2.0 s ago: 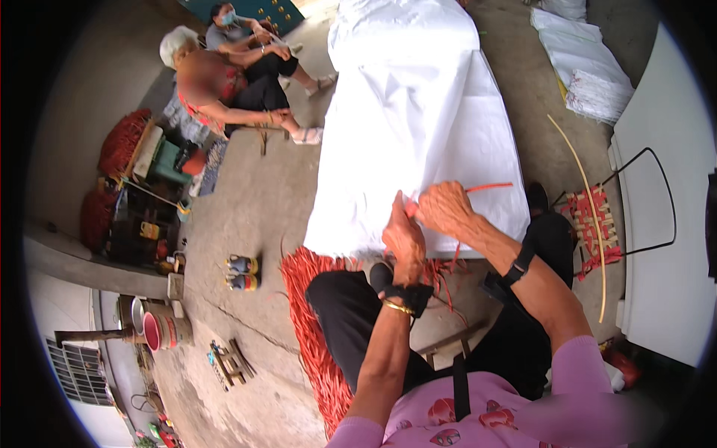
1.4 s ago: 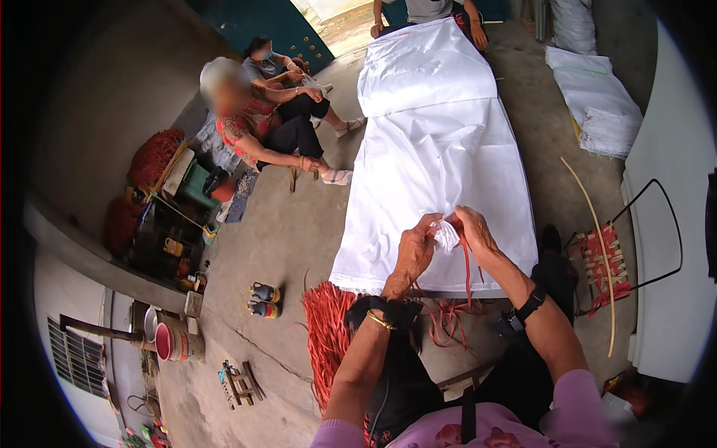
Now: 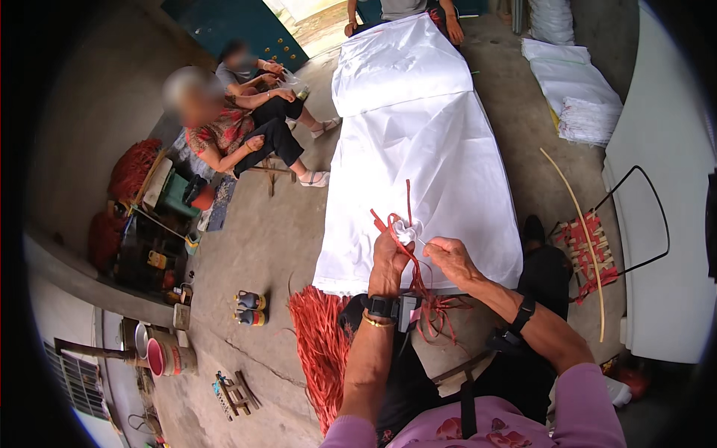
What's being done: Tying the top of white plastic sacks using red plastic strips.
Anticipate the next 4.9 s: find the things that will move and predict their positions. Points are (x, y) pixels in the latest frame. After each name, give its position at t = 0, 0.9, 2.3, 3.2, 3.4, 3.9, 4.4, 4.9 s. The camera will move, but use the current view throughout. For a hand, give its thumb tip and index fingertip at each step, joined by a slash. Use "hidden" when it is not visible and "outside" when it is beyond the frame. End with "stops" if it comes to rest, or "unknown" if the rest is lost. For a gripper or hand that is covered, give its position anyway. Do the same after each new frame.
white plastic sack: (414, 151) (422, 158) (406, 139) (403, 78) (403, 78) hidden hidden hidden
bunch of red plastic strips: (412, 263) (424, 261) (391, 267) (386, 275) (406, 272) (409, 270) (409, 271) (384, 270)
red plastic strip: (408, 207) (413, 234) (468, 260) (393, 83) (393, 83) hidden hidden hidden
red plastic strip: hidden hidden hidden hidden hidden hidden (415, 283) (460, 262)
long metal needle: (421, 241) hidden hidden hidden hidden hidden (420, 259) (451, 237)
long thin bamboo stick: (590, 237) (590, 237) (600, 214) (572, 173) (601, 235) (537, 245) stops
left hand: (401, 219)/(401, 218) (404, 206)/(404, 204) (347, 206)/(354, 210) (376, 219)/(378, 219) (386, 212)/(399, 212) (374, 211)/(389, 210) (378, 209)/(392, 209) (324, 211)/(336, 212)
right hand: (429, 250)/(428, 258) (426, 221)/(421, 235) (662, 334)/(658, 338) (599, 253)/(601, 257) (615, 314)/(618, 317) (481, 240)/(475, 242) (412, 272)/(418, 272) (444, 249)/(451, 255)

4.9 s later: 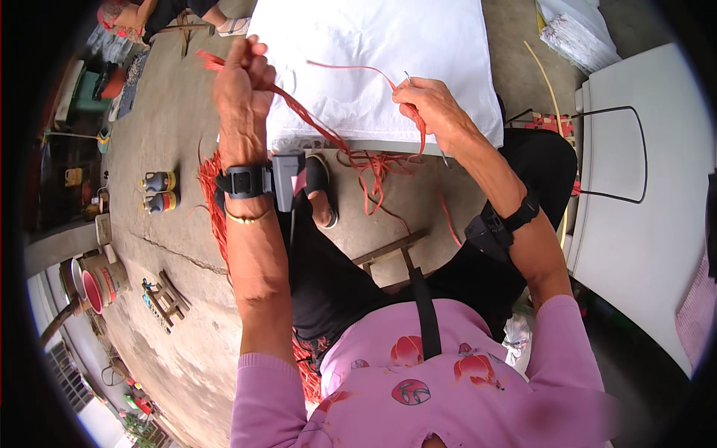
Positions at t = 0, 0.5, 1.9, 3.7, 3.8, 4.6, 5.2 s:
white plastic sack: (370, 50) (370, 50) (370, 50) (370, 50) (370, 50) (382, 70) (397, 29)
bunch of red plastic strips: (308, 118) (355, 123) (373, 158) (372, 166) (371, 167) (381, 169) (395, 166)
red plastic strip: (417, 118) (403, 124) (380, 126) (460, 152) (461, 154) (471, 152) (473, 144)
long metal needle: (410, 83) (397, 91) (403, 68) (418, 60) (417, 75) (453, 68) (481, 65)
left hand: (231, 41)/(248, 39) (357, 53)/(368, 56) (397, 78)/(396, 88) (389, 80)/(389, 84) (389, 85)/(388, 88) (406, 106)/(404, 104) (440, 85)/(431, 78)
right hand: (397, 97)/(405, 106) (383, 105)/(394, 114) (408, 80)/(413, 81) (443, 72)/(446, 99) (442, 84)/(452, 106) (467, 106)/(482, 114) (488, 89)/(498, 83)

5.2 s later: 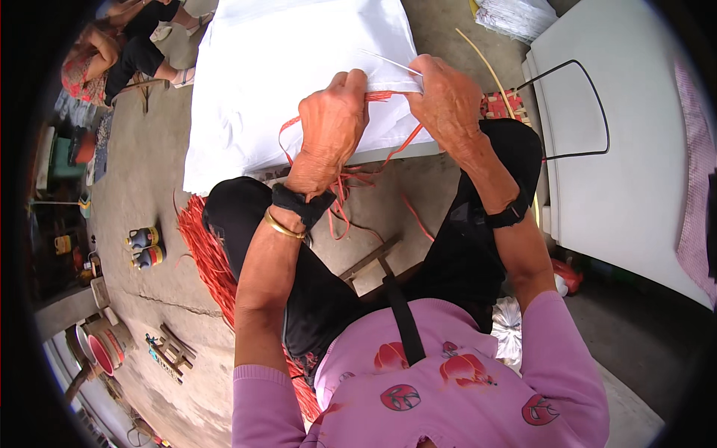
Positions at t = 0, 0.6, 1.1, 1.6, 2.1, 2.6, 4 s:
white plastic sack: (308, 56) (301, 57) (291, 61) (289, 69) (283, 73) (271, 70) (257, 61)
bunch of red plastic strips: (339, 179) (338, 177) (330, 184) (339, 190) (326, 187) (319, 188) (310, 185)
red plastic strip: (409, 140) (365, 152) (385, 148) (381, 143) (382, 150) (361, 136) (325, 133)
long metal needle: (398, 65) (326, 64) (342, 81) (338, 84) (329, 112) (315, 83) (275, 84)
left hand: (363, 95)/(354, 91) (315, 75)/(315, 100) (308, 98)/(300, 105) (355, 113)/(352, 96) (304, 122)/(302, 111) (285, 126)/(278, 106) (280, 118)/(265, 94)
right hand: (410, 85)/(418, 77) (349, 101)/(350, 80) (366, 88)/(382, 97) (357, 86)/(377, 104) (344, 103)/(381, 110) (336, 82)/(364, 106) (294, 76)/(325, 95)

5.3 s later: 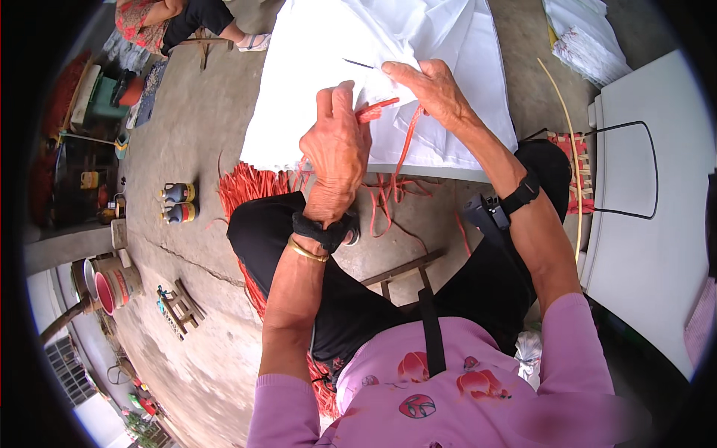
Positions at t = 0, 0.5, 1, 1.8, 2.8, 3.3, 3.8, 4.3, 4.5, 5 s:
white plastic sack: (353, 50) (369, 49) (370, 48) (376, 54) (372, 55) (396, 49) (410, 39) outside (393, 0) (398, 7)
bunch of red plastic strips: (381, 188) (384, 190) (385, 189) (380, 190) (386, 185) (391, 186) (382, 184) (374, 136) (351, 133) (378, 134)
red plastic strip: (408, 140) (408, 151) (406, 143) (416, 155) (421, 140) (423, 158) (420, 122) (383, 54) (380, 54) (367, 37)
long metal needle: (362, 65) (364, 72) (366, 78) (373, 105) (383, 67) (387, 76) (390, 85) (394, 94) (388, 97) (390, 88)
left hand: (362, 110)/(358, 90) (354, 100)/(350, 93) (378, 111)/(369, 92) (340, 109)/(341, 98) (382, 102)/(382, 101) (375, 99)/(379, 92) (377, 84)/(376, 75) (336, 64)/(352, 76) (336, 54)/(347, 58) (348, 58)/(360, 57)
right hand: (388, 66)/(407, 93) (366, 99)/(412, 107) (382, 85)/(410, 102) (394, 98)/(424, 103) (406, 74)/(435, 89) (402, 107)/(425, 104) (423, 58)/(420, 61) (409, 107)/(415, 113) (403, 112)/(409, 116) (400, 102)/(393, 114)

